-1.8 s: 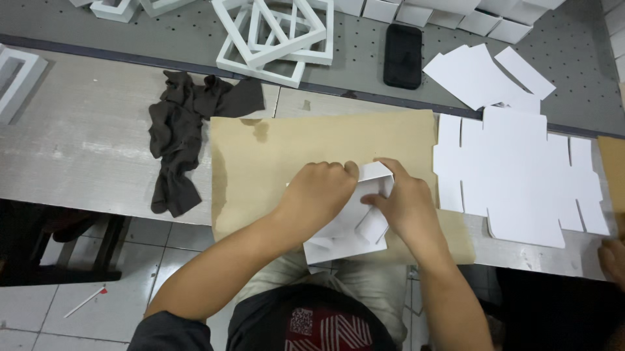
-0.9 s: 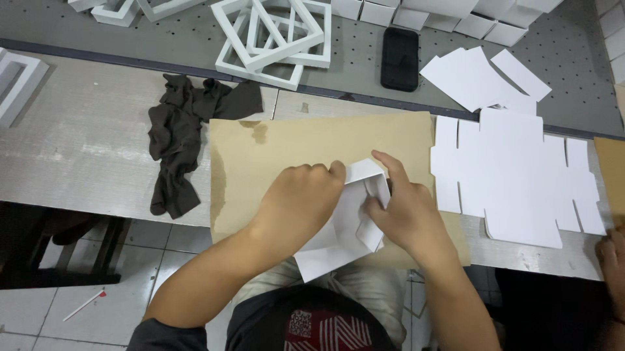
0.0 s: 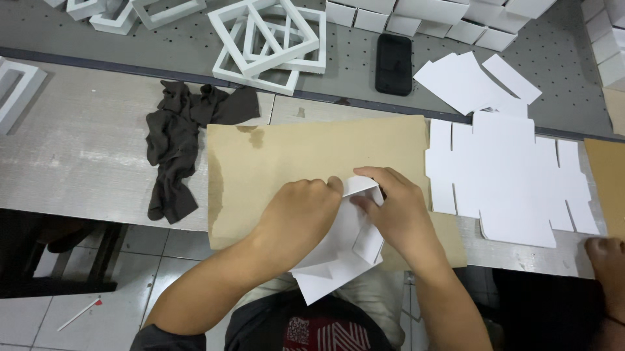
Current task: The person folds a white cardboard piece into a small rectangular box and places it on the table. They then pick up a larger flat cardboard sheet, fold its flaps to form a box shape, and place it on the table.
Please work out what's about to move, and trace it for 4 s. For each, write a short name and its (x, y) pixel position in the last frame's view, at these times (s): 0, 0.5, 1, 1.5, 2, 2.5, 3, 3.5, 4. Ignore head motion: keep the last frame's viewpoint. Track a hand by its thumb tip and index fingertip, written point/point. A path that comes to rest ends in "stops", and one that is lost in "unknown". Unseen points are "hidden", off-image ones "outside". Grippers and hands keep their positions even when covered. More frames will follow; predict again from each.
small white cardboard box: (341, 240) (339, 240) (336, 233) (335, 230) (341, 210) (337, 215) (334, 221) (332, 142) (347, 178)
left hand: (315, 198)/(316, 204) (313, 197)/(314, 202) (318, 187)/(320, 190) (313, 183)/(320, 185) (315, 177)/(321, 157) (322, 171)/(322, 157) (313, 170)/(328, 161) (274, 168)/(260, 131) (310, 179)/(287, 147)
right hand: (360, 199)/(354, 169) (367, 193)/(361, 173) (368, 188)/(363, 175) (362, 193)/(354, 188) (377, 188)/(359, 168) (376, 191)/(358, 171) (372, 192)/(352, 172) (357, 230)/(405, 192) (369, 184)/(371, 178)

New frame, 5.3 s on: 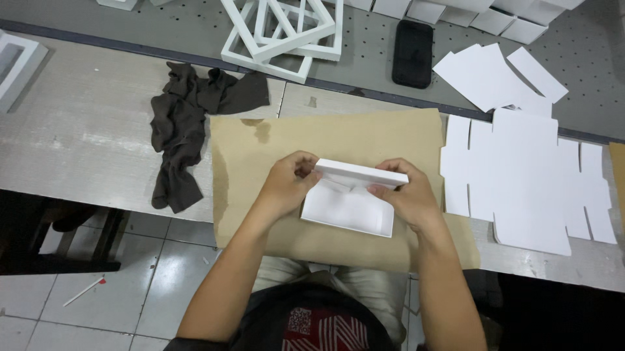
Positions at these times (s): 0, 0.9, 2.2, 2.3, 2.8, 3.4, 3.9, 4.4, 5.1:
small white cardboard box: (352, 198) (350, 204) (348, 207) (348, 207) (355, 217) (365, 203) (368, 193) (356, 201) (355, 206)
left hand: (319, 174)/(318, 165) (314, 181)/(321, 177) (318, 181)/(325, 179) (314, 180)/(320, 183) (334, 191)/(343, 194) (346, 181)/(342, 189) (310, 173)/(311, 174) (321, 173)/(325, 163) (332, 171)/(330, 168)
right hand: (369, 189)/(377, 171) (368, 191)/(378, 197) (386, 204)/(376, 187) (388, 200)/(373, 188) (391, 192)/(375, 189) (401, 189)/(398, 163) (405, 181)/(410, 163) (391, 188)/(374, 167) (387, 193)/(374, 173)

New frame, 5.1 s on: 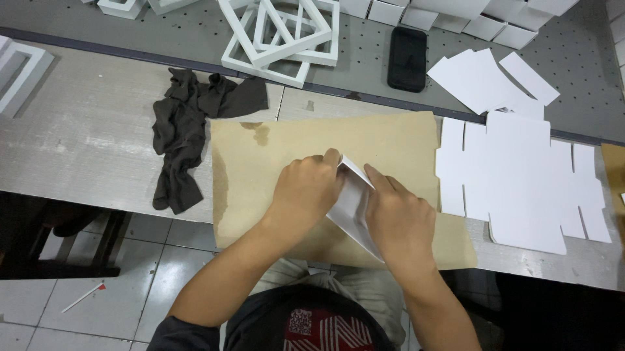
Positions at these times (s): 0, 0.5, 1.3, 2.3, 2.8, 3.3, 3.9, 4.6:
small white cardboard box: (353, 205) (348, 211) (341, 213) (352, 183) stops
small white rectangular card: hidden hidden hidden (459, 79) (461, 82) (475, 78) (499, 81) (405, 151)
left hand: (330, 172)/(327, 168) (331, 176)/(334, 160) (314, 180)/(323, 181) (324, 221)/(307, 145) (322, 214)/(316, 162) stops
right hand: (383, 192)/(371, 173) (376, 193)/(362, 176) (368, 197)/(357, 189) (468, 106)/(478, 86) (477, 105)/(490, 80) (489, 102)/(497, 85) (514, 112)/(511, 121) (422, 173)/(406, 146)

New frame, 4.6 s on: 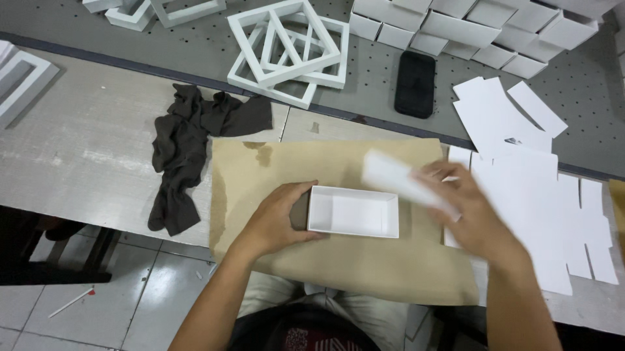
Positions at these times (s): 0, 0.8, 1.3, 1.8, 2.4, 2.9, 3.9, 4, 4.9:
small white rectangular card: (410, 183) (354, 216) (357, 216) (354, 215) (358, 217) (358, 217) hidden hidden hidden
narrow white foam frame: (188, 8) (188, 8) (188, 8) (188, 8) (188, 8) (191, 7) (356, 199) (362, 206) (347, 216)
left hand: (323, 238)/(315, 182) (319, 241)/(316, 184) (321, 240)/(316, 184) (321, 238)/(317, 183) (274, 162)/(252, 105) (171, 35)/outside (313, 206)/(325, 202) (316, 215)/(326, 209) (325, 235)/(317, 190)
right hand: (426, 207)/(411, 177) (358, 246)/(350, 223) (361, 234)/(383, 223) (361, 218)/(384, 219) (381, 200)/(371, 191) (388, 197)/(377, 188) (379, 227)/(378, 195) (384, 228)/(380, 203) (376, 241)/(369, 212)

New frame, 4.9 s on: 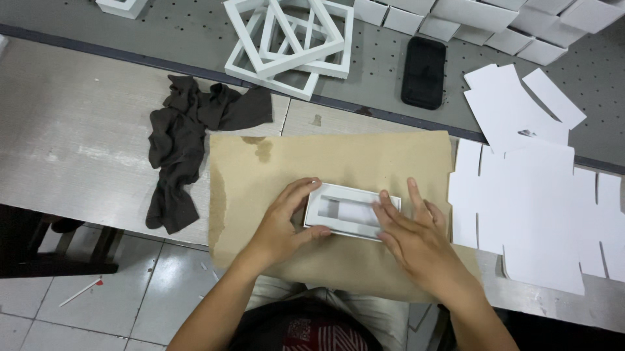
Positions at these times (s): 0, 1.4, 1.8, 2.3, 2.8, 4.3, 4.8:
small white cardboard box: (352, 212) (355, 212) (363, 206) (392, 174) (390, 175) (381, 184) (371, 160)
narrow white foam frame: (352, 212) (353, 215) (364, 211) (392, 172) (389, 177) (387, 182) (381, 160)
left hand: (329, 231)/(320, 184) (313, 205)/(325, 184) (347, 218)/(331, 153) (358, 210)/(362, 131) (354, 206)/(356, 137) (362, 220)/(356, 150) (376, 207)/(328, 171)
right hand: (381, 236)/(374, 207) (380, 203)/(374, 190) (394, 190)/(391, 188) (451, 150)/(418, 150) (441, 149)/(413, 151) (425, 158)/(414, 136) (413, 159)/(405, 135)

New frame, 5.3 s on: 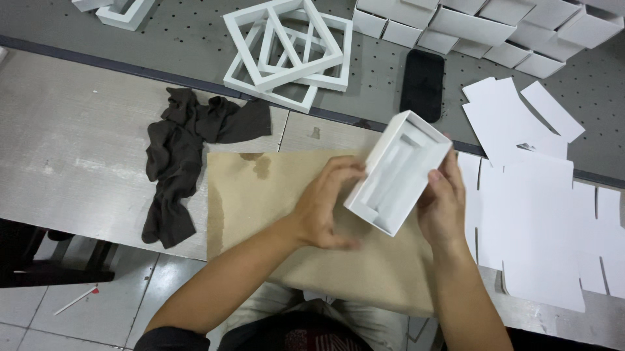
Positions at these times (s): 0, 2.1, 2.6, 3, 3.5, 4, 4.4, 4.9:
flat white die-cut cardboard sheet: (540, 231) (540, 231) (540, 231) (540, 231) (540, 231) (537, 219) (536, 218) (542, 209)
brown paper sheet: (332, 227) (332, 227) (332, 227) (332, 227) (332, 227) (334, 213) (338, 206) (342, 202)
left hand: (365, 250)/(360, 176) (354, 186)/(342, 194) (356, 186)/(347, 194) (353, 189)/(347, 192) (364, 197)/(350, 184) (368, 242)/(357, 195) (375, 262)/(365, 211) (377, 245)/(371, 198)

